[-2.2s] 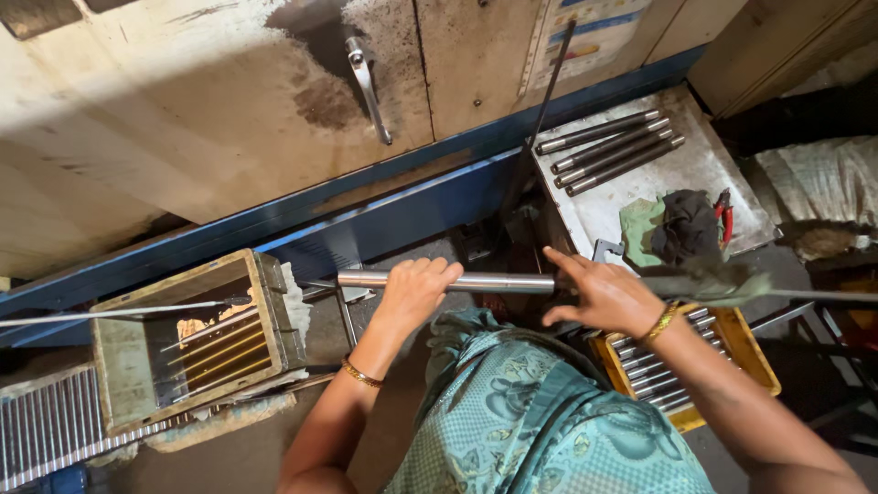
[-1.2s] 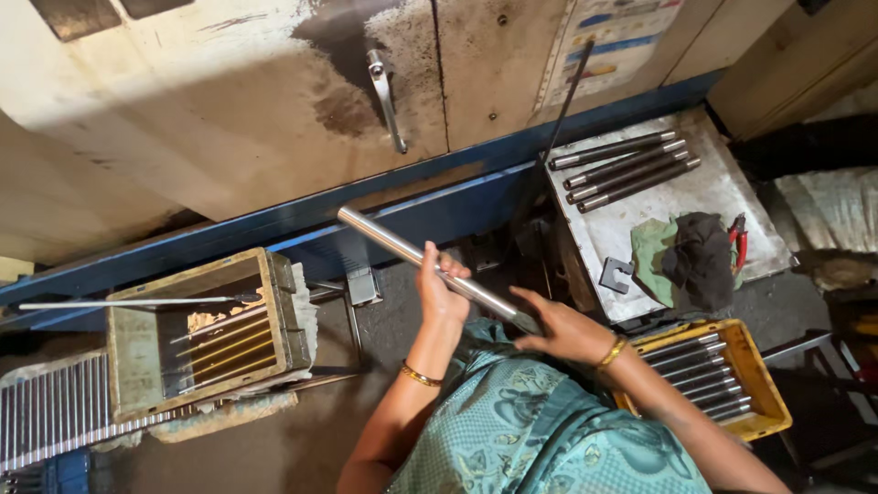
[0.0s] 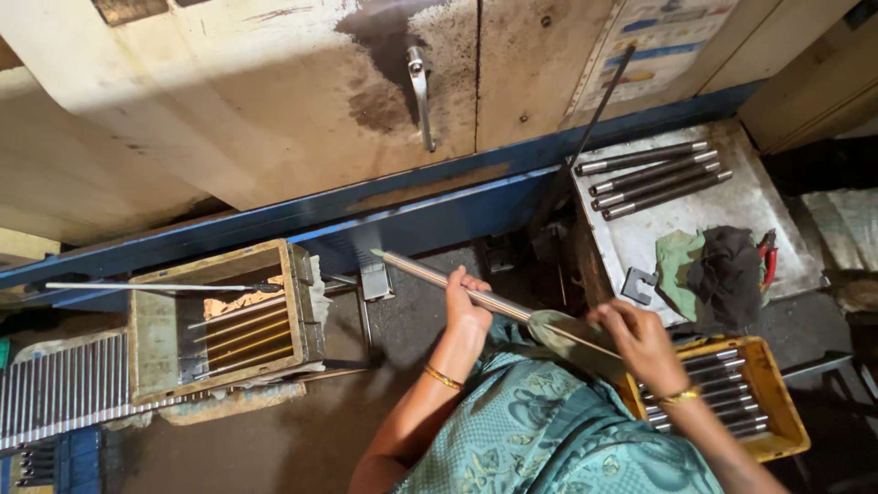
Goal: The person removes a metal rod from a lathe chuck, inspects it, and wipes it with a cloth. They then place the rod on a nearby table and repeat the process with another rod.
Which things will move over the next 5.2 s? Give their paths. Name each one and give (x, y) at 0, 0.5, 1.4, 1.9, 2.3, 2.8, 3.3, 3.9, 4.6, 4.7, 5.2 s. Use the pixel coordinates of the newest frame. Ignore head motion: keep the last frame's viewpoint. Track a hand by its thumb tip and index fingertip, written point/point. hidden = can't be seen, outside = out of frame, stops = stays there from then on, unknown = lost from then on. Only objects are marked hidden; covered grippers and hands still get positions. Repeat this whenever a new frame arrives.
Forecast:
shiny hollow steel tube: (456, 285) (458, 257) (568, 255) (534, 271) (515, 229) (530, 202) (519, 198) (520, 210) (545, 218) stops
cleaning rod with long olive-green cloth: (573, 339) (503, 328) (573, 257) (856, 247) (815, 231) (781, 218) (755, 210) (741, 198) stops
left hand: (460, 266)/(460, 282) (488, 254)/(477, 260) (528, 299)/(516, 281) (520, 283)/(522, 262) (510, 238)/(509, 225) (516, 202)/(523, 195) (509, 194)/(512, 189) (510, 210)/(513, 201) (524, 235)/(528, 227) (523, 235)/(531, 226) (545, 245)/(543, 234)
right hand: (605, 308)/(597, 314) (589, 262)/(584, 240) (629, 206)/(615, 208) outside unknown

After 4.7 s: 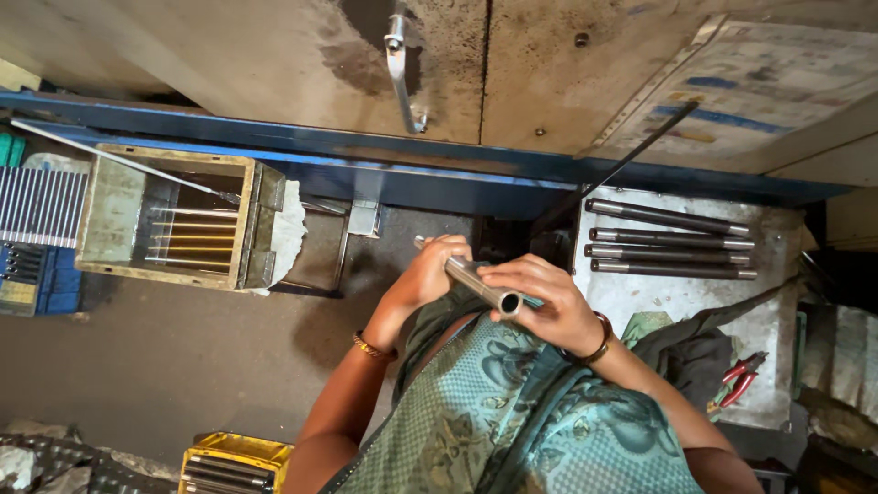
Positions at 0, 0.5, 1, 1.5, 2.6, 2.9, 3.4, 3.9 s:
shiny hollow steel tube: (466, 274) (471, 275) (450, 254) (448, 246) (443, 278) (435, 289) (448, 261) (461, 242)
left hand: (453, 268)/(464, 263) (480, 282)/(481, 271) (467, 278)/(474, 249) (496, 279)/(491, 241) (491, 261)/(483, 257) (478, 255)/(482, 257) (490, 266)/(473, 258) (452, 223)/(459, 225)
right hand: (498, 307)/(489, 281) (471, 297)/(464, 259) (448, 271)/(440, 237) (442, 259)/(433, 223) (444, 292)/(419, 260) (439, 302)/(413, 274) (491, 273)/(484, 227) (521, 296)/(517, 248)

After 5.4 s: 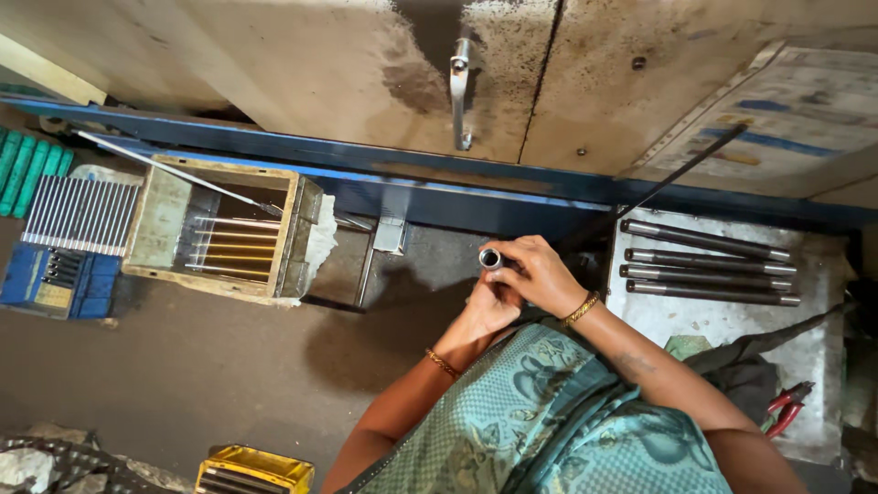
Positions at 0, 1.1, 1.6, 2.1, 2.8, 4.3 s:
shiny hollow steel tube: (492, 265) (325, 247) (206, 224) (185, 194) (204, 197) hidden
left hand: (494, 256)/(505, 259) (334, 242)/(338, 252) (222, 220)/(232, 232) (204, 190)/(205, 204) (231, 183)/(207, 208) (213, 131)/(198, 130)
right hand: (493, 278)/(488, 252) (452, 208)/(443, 195) (370, 201)/(364, 194) (363, 191)/(364, 186) (361, 190)/(363, 185) (365, 189)/(369, 181)

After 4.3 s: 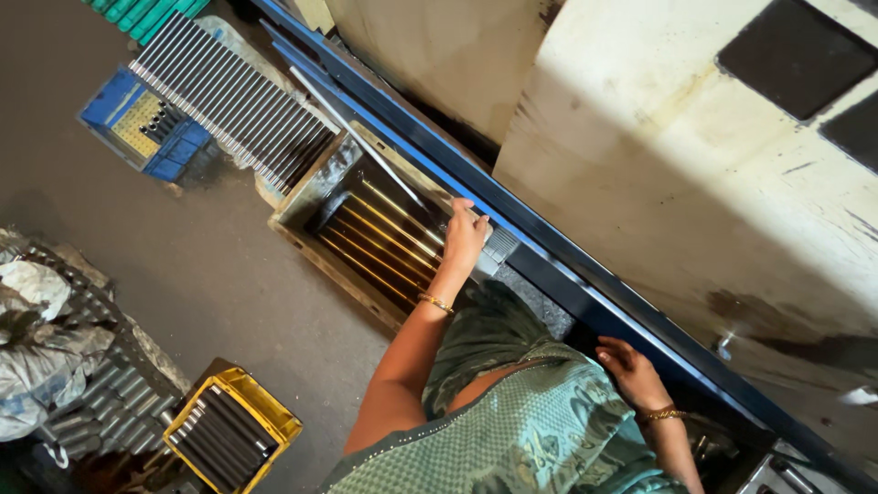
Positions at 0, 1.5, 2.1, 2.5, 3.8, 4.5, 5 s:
left hand: (487, 216)/(469, 204) (592, 301)/(592, 290) (693, 254)/(699, 231) (697, 246)/(683, 244) (708, 249)/(694, 245) (712, 250)/(698, 250) (712, 252)/(698, 254)
right hand: (602, 355)/(601, 340) (681, 483)/(687, 470) outside outside outside stops

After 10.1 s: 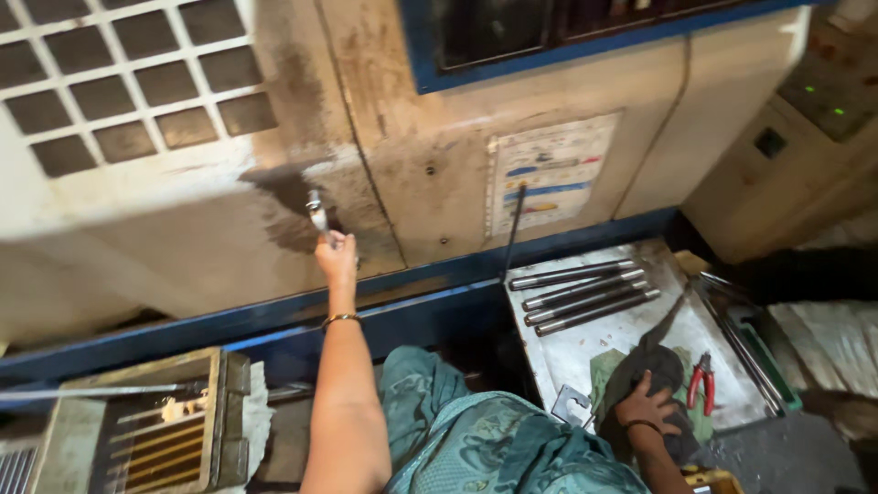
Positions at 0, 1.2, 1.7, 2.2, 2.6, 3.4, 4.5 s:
right hand: (618, 394)/(652, 363) (619, 368)/(660, 343) (610, 380)/(656, 351) (611, 383)/(659, 347) (620, 374)/(669, 349) (616, 372)/(664, 342) (606, 383)/(666, 345)

